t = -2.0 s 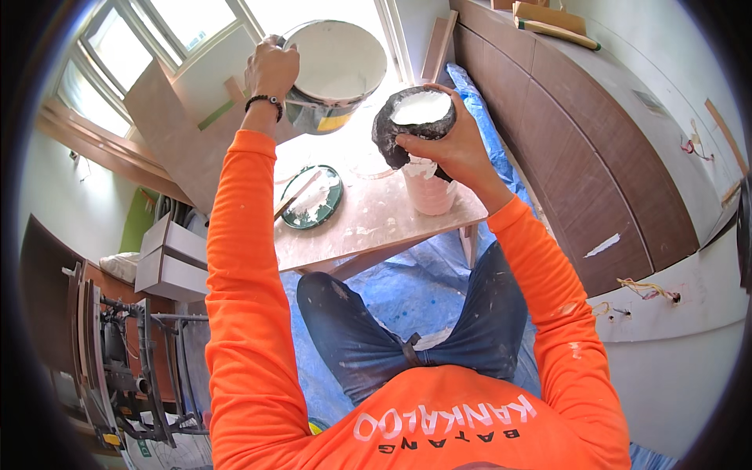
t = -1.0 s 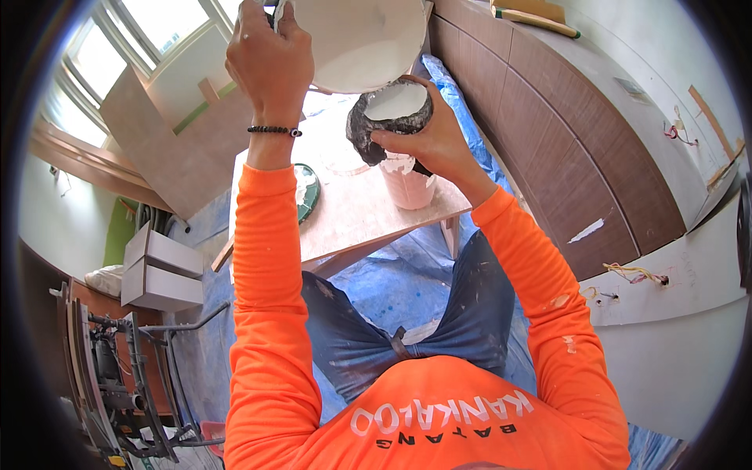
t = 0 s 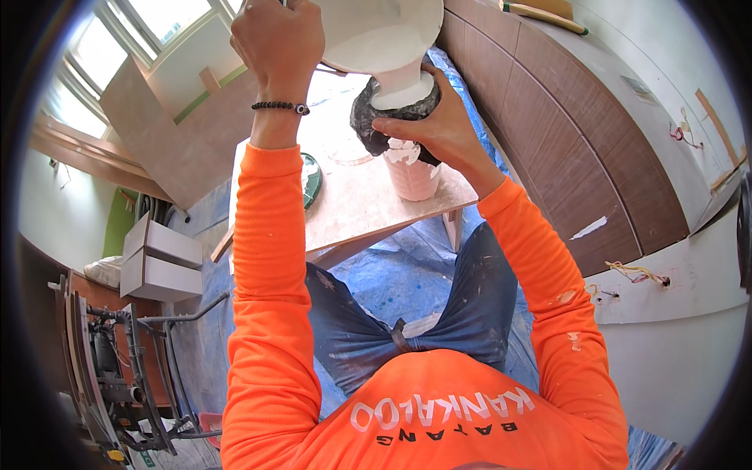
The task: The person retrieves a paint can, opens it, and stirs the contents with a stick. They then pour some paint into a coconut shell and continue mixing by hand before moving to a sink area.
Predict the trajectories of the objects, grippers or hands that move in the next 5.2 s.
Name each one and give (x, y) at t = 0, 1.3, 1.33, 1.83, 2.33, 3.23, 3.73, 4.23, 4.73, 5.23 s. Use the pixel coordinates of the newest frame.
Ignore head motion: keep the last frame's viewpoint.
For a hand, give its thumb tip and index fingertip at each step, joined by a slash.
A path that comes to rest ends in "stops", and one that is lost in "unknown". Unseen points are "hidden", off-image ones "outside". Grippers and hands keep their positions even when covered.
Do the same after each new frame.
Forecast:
green paint bucket with yellow label: (376, 28) (374, 43) (374, 44) (363, 42) (335, 65) (349, 144) (341, 125) stops
plastic bottle topped with black straining cloth: (404, 128) (405, 131) (405, 131) (406, 130) (403, 130) (412, 145) (420, 171) (428, 148) (420, 145) (411, 147)
left hand: outside outside outside outside (278, 12)/(272, 12) (301, 76)/(299, 70) unknown
right hand: (375, 127)/(410, 71) (380, 127)/(409, 72) (380, 127)/(410, 72) (381, 127)/(410, 71) (375, 133)/(404, 69) (397, 108)/(405, 74) (399, 104)/(401, 88) (407, 93)/(405, 76) (399, 86)/(392, 74) (386, 94)/(380, 83)

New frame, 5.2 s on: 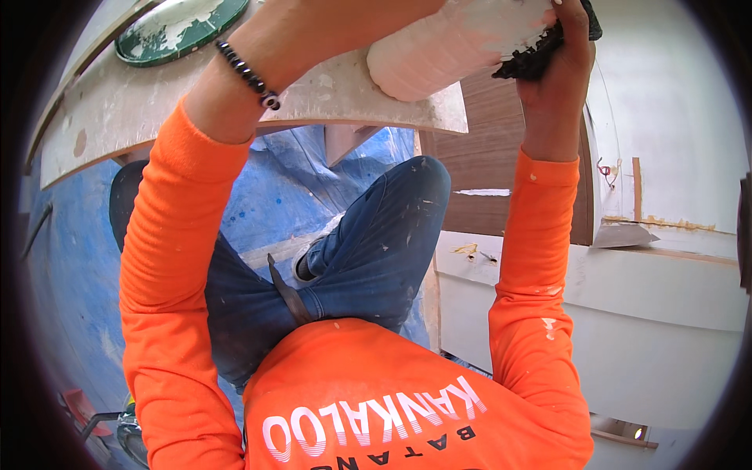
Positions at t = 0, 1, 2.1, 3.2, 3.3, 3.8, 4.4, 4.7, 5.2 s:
plastic bottle topped with black straining cloth: (484, 35) (508, 22) (496, 12) (491, 20) (492, 14) (482, 17) (490, 6) (487, 9) (485, 16)
left hand: outside outside outside outside (405, 31)/outside (428, 86)/outside (456, 97)/outside (459, 102)/outside (453, 102)/(419, 5)

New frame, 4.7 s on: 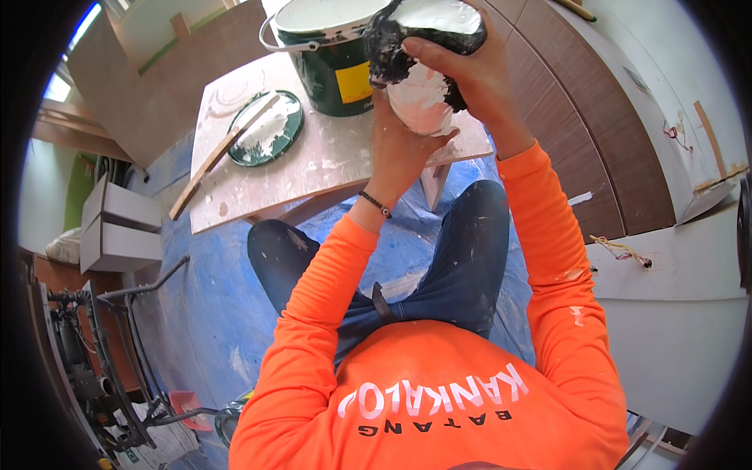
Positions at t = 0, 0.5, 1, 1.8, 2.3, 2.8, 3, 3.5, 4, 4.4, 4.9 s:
left hand: (459, 133)/(382, 78) (458, 135)/(395, 82) (459, 134)/(403, 87) (453, 130)/(393, 83) (454, 130)/(394, 79) (453, 130)/(394, 81) (452, 128)/(394, 79) (450, 131)/(396, 87) (449, 131)/(392, 84) (406, 104)/(349, 61) (399, 55)/(378, 19)
right hand: (407, 51)/(424, 12) (414, 50)/(419, 24) (422, 50)/(429, 17) (414, 42)/(417, 17) (413, 51)/(425, 16) (405, 56)/(440, 7) (408, 55)/(442, 8) (404, 59)/(439, 11) (405, 58)/(439, 9) (403, 66)/(435, 8) (407, 81)/(434, 4)

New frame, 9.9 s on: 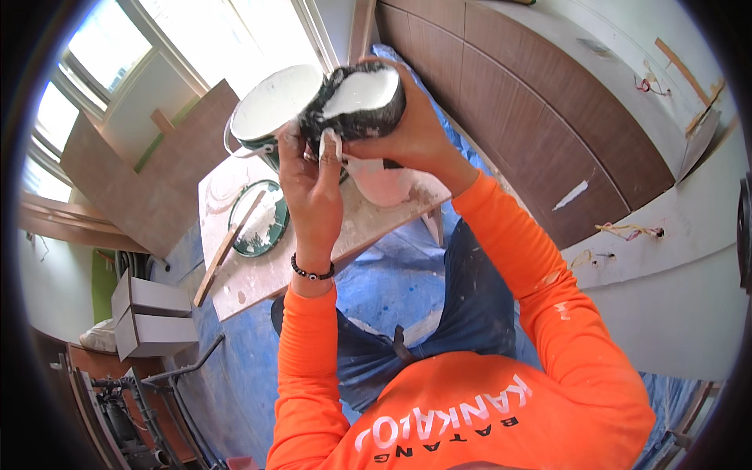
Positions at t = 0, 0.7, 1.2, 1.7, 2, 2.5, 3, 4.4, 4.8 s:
plastic bottle topped with black straining cloth: (367, 129) (366, 134) (368, 134) (368, 162) (371, 170) (378, 159) (375, 168) (368, 138) (369, 138)
left hand: (331, 136)/(314, 110) (327, 143)/(313, 115) (333, 141)/(318, 112) (335, 128)/(330, 104) (329, 123)/(332, 101) (328, 129)/(326, 110) (329, 140)/(322, 110) (339, 215)/(331, 202) (279, 158)/(292, 128)
right hand: (345, 149)/(364, 67) (341, 157)/(360, 72) (346, 154)/(362, 72) (352, 124)/(349, 67) (357, 124)/(352, 73) (367, 112)/(363, 80) (351, 123)/(348, 94) (353, 149)/(362, 86) (344, 158)/(370, 74)

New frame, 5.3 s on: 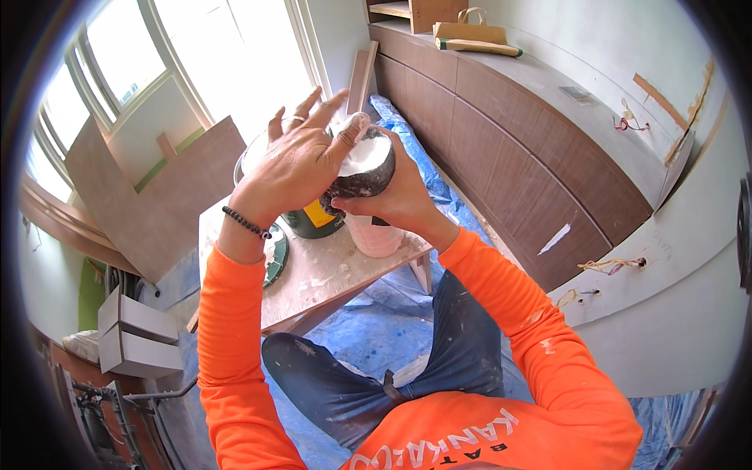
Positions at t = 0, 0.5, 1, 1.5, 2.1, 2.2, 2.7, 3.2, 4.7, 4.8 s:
left hand: (355, 124)/(335, 148) (359, 136)/(344, 149) (358, 137)/(345, 141) (334, 139)/(354, 120) (343, 130)/(339, 122) (350, 140)/(348, 130) (331, 134)/(345, 120) (348, 135)/(350, 119) (348, 135)/(322, 153) (353, 137)/(328, 156)

